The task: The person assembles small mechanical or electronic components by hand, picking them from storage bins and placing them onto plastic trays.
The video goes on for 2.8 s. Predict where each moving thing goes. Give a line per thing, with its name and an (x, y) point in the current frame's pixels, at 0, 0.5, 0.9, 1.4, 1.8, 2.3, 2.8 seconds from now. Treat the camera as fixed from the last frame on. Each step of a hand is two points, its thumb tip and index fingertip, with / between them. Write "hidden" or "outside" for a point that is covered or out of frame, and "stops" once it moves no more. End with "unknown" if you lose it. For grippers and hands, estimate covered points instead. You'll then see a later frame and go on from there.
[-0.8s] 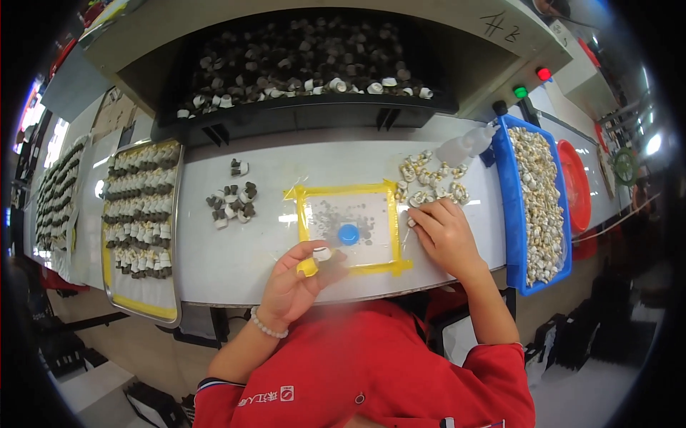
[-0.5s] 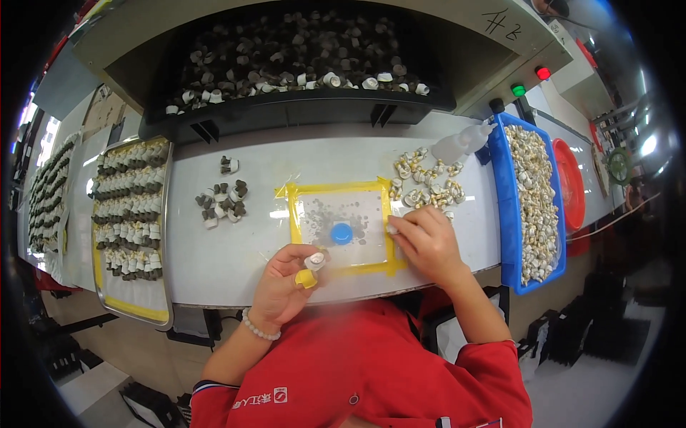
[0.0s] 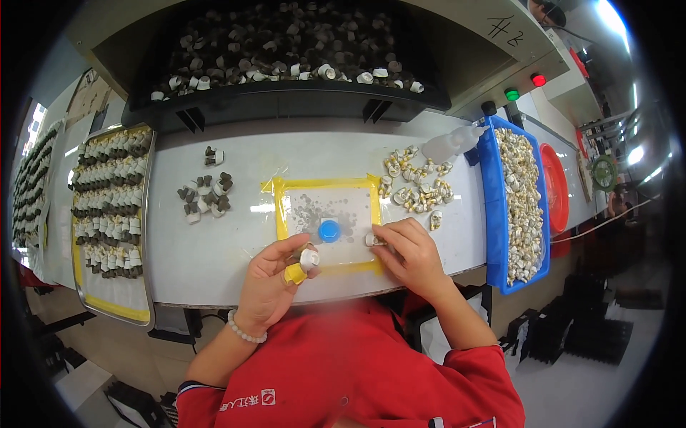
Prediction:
white and dark brown component: (308, 258) (314, 259) (315, 260) (318, 257) (321, 257) (325, 262) (311, 266)
small white and gold component: (373, 240) (347, 237) (334, 230) (338, 231) (344, 238) (336, 258) (328, 261)
left hand: (297, 269)/(304, 243) (304, 272)/(306, 245) (303, 274)/(305, 248) (309, 270)/(307, 248) (310, 270)/(309, 249) (314, 271)/(314, 255) (308, 278)/(305, 256)
right hand: (380, 247)/(374, 232) (358, 243)/(349, 230) (349, 236)/(337, 227) (351, 236)/(341, 223) (353, 246)/(341, 227) (347, 262)/(334, 247) (383, 247)/(373, 232)

